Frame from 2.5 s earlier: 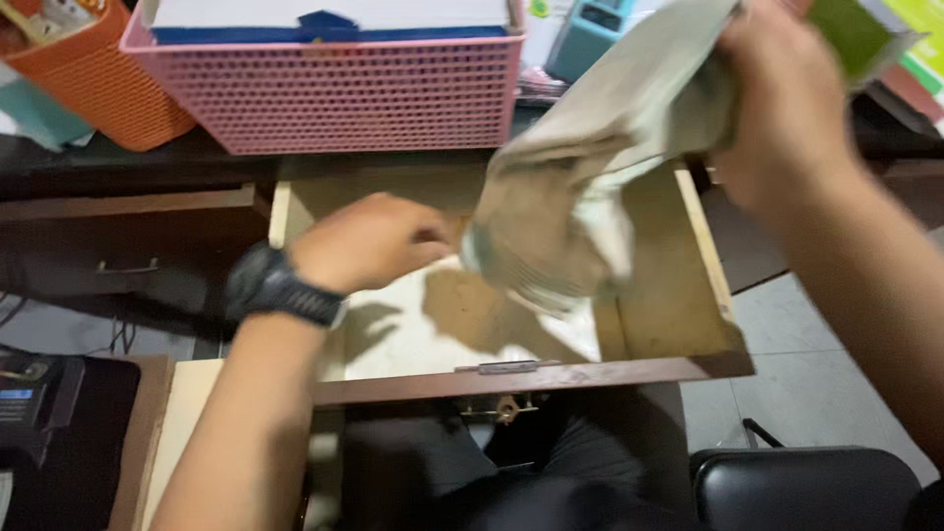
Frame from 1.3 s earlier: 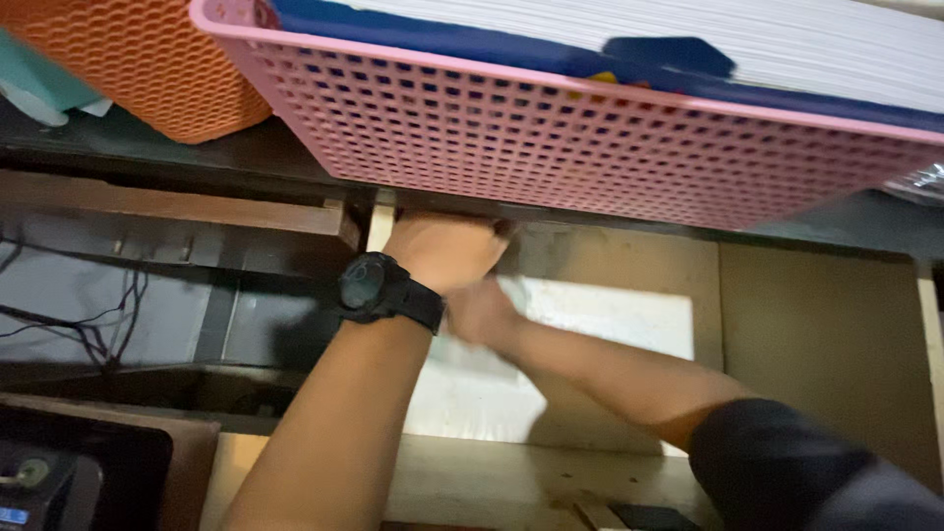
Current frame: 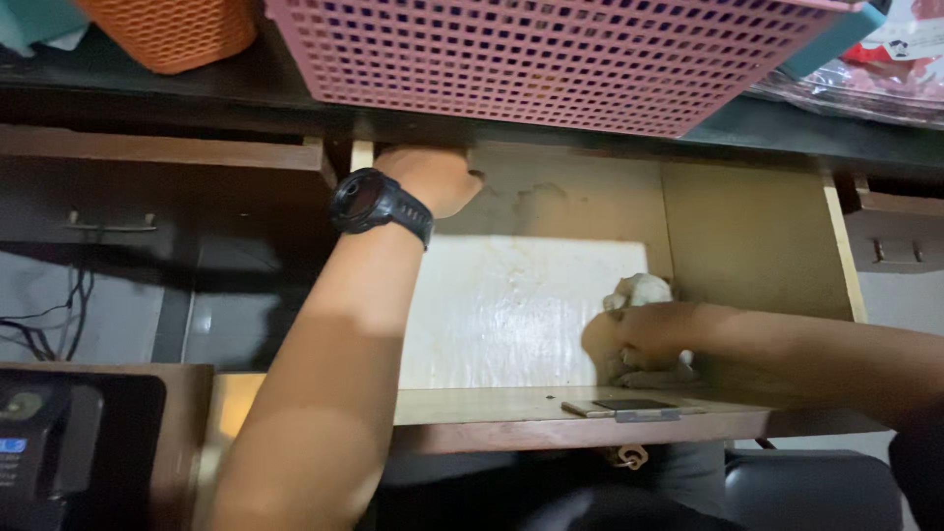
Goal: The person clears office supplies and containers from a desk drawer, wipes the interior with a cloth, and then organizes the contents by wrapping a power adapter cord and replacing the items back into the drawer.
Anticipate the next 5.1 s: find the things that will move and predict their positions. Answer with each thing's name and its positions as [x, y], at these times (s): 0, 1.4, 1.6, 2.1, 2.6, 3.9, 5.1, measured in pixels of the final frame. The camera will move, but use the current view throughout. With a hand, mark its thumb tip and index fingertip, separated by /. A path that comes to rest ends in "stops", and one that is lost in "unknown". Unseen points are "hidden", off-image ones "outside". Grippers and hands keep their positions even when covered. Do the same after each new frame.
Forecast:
off-white cloth with green stripes: [643, 307] [669, 286] [656, 266] [563, 271] [441, 300] hidden hidden
left hand: [477, 179]/[465, 148] [608, 247]/[586, 201] [615, 259]/[613, 177] [438, 264]/[420, 202] [479, 418]/[292, 222] unknown
right hand: [619, 357]/[624, 356] [686, 241]/[660, 194] [701, 262]/[703, 158] [625, 263]/[610, 197] [443, 304]/[428, 207] unknown

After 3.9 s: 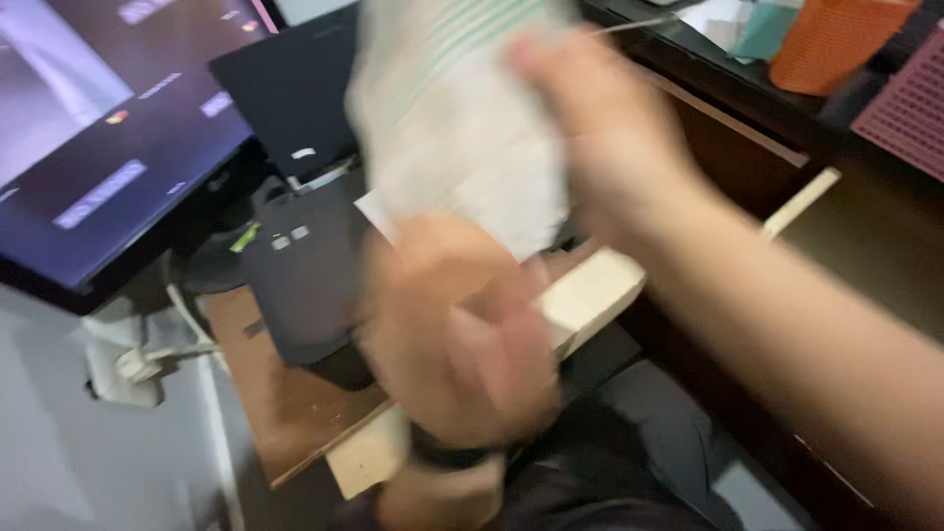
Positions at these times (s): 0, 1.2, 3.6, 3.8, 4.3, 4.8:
off-white cloth with green stripes: [460, 125] [317, 138] stops
black power adapter with cord: hidden hidden hidden outside [922, 217] [929, 188]
left hand: [512, 286]/[505, 270] [470, 61]/[462, 45] outside/[924, 130] outside/[926, 136] outside/[923, 143] [935, 142]/[879, 140]
right hand: [534, 59]/[513, 56] [547, 66]/[542, 68] unknown

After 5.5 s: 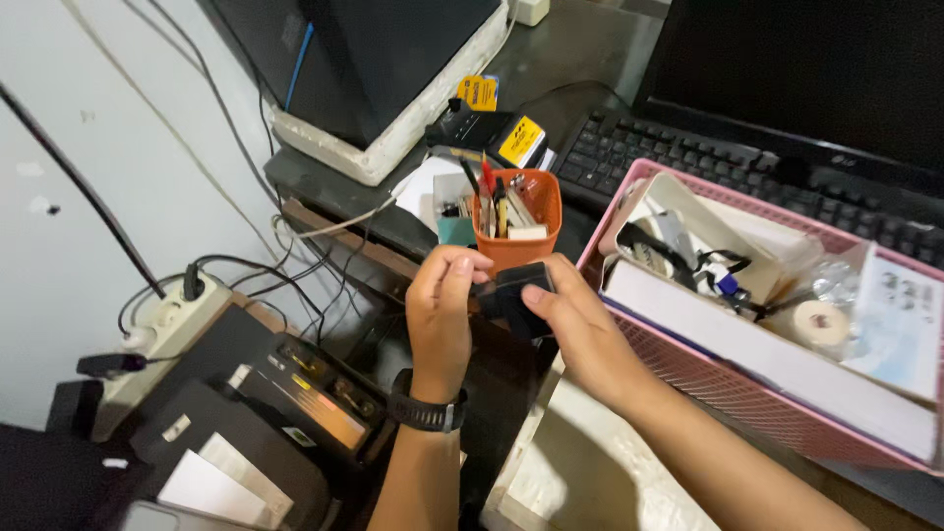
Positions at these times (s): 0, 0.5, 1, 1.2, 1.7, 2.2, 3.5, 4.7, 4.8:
black power adapter with cord: [519, 296] [420, 188] [162, 264] [138, 298] [140, 313] [150, 326] [184, 335] [318, 79] outside
left hand: [454, 258]/[478, 263] [348, 209]/[366, 212] outside outside [58, 388]/[61, 386] [131, 335]/[141, 332] [110, 429]/[98, 437] [211, 294]/[205, 308] [222, 296]/[213, 314]
right hand: [530, 291]/[511, 269] [430, 193]/[425, 175] [160, 279]/[169, 243] [153, 311]/[149, 280] [155, 329]/[145, 297] [164, 340]/[151, 314] [136, 399]/[121, 365] unknown

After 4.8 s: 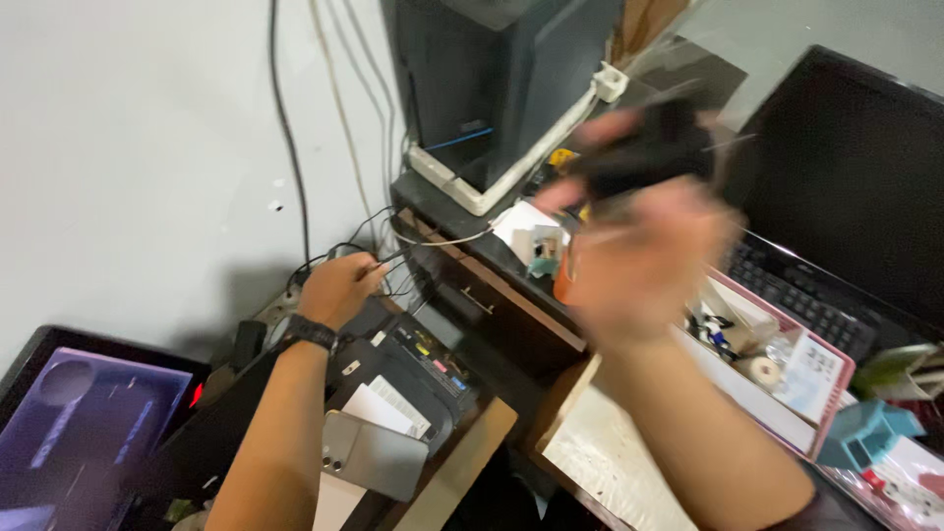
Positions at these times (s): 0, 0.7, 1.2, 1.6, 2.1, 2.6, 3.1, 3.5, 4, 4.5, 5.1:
black power adapter with cord: [649, 155] [923, 161] [755, 177] outside outside [943, 119] [647, 143] [740, 115] [871, 121] outside [938, 391]
black and yellow card terminal: [568, 186] [568, 186] [568, 186] [568, 186] [568, 186] [568, 186] [568, 186] [568, 186] [608, 183] [598, 182] [588, 184]
left hand: [386, 269]/[372, 279] [506, 189]/[483, 197] [611, 155]/[586, 158] [592, 119]/[559, 132] [543, 116]/[516, 132] [531, 45]/[519, 67] [652, 18]/[619, 61] [665, 73]/[667, 49] [608, 176]/[623, 144] [592, 179]/[615, 157] [576, 198]/[597, 171]
right hand: [627, 186]/[654, 134] [860, 186]/[877, 161] [714, 212]/[718, 176] outside outside [920, 124]/[911, 105] [621, 177]/[633, 142] [709, 120]/[709, 113] [867, 121]/[855, 107] outside outside

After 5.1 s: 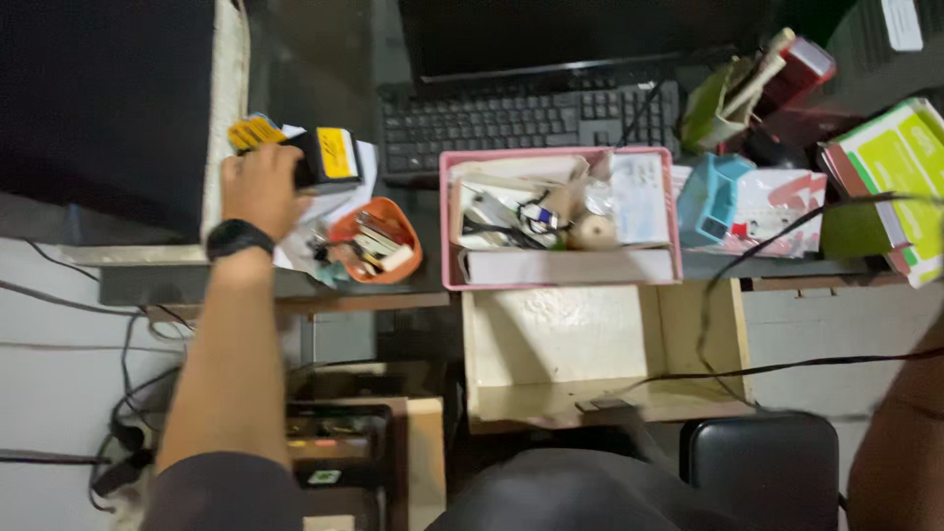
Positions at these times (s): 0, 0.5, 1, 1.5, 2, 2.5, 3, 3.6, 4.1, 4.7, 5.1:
black power adapter with cord: [725, 248] [738, 373] [609, 355] [595, 333] [598, 320] [614, 300] [610, 340] [618, 322] [616, 355] [611, 330] [604, 366]
black and yellow card terminal: [316, 159] [297, 172] stops
left hand: [306, 200]/[295, 156] [467, 297]/[462, 292] [602, 331]/[591, 328] [579, 338]/[581, 326] [578, 334]/[575, 313] [590, 344]/[588, 348] [595, 356]/[587, 354] [596, 357]/[594, 350] [594, 363]/[582, 359] [599, 369]/[590, 366] [590, 361]/[577, 356]
right hand: [883, 249]/[778, 228] [803, 383]/[733, 396] [605, 358]/[591, 358] [604, 336]/[587, 341] [604, 336]/[587, 319] [620, 313]/[604, 298] [611, 337]/[603, 329] [628, 330]/[614, 310] [612, 350]/[598, 342] [607, 323]/[613, 308] [607, 365]/[589, 349]

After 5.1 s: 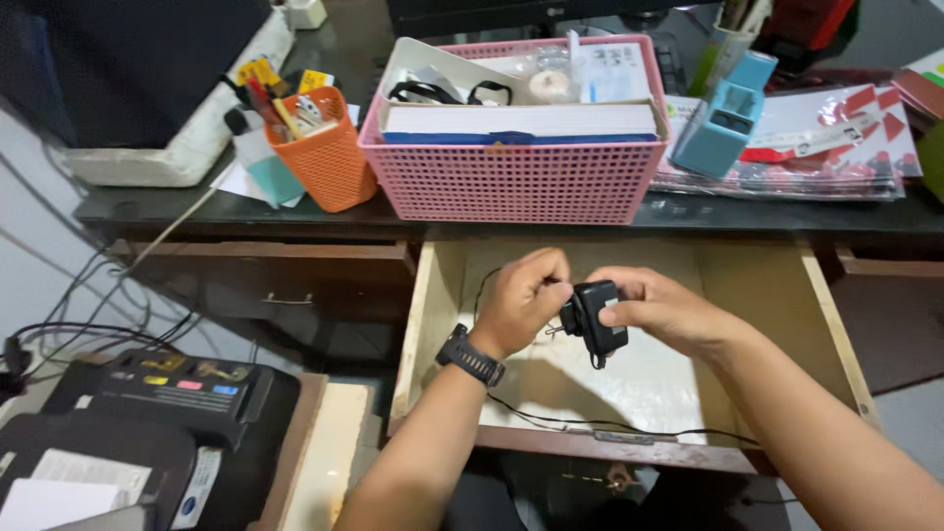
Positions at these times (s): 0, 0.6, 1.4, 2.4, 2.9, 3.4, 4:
black power adapter with cord: [596, 317] [612, 288] [626, 257] [613, 248] [573, 325] [612, 241] [583, 317]
left hand: [565, 288]/[552, 290] [595, 315]/[579, 315] [590, 304]/[580, 303] [578, 298]/[564, 301] [555, 263]/[542, 282] [568, 311]/[563, 307] [552, 272]/[547, 280]
right hand: [600, 317]/[581, 304] [613, 288]/[615, 266] [630, 258]/[632, 250] [616, 252]/[618, 237] [581, 326]/[560, 314] [616, 241]/[627, 234] [590, 327]/[575, 301]

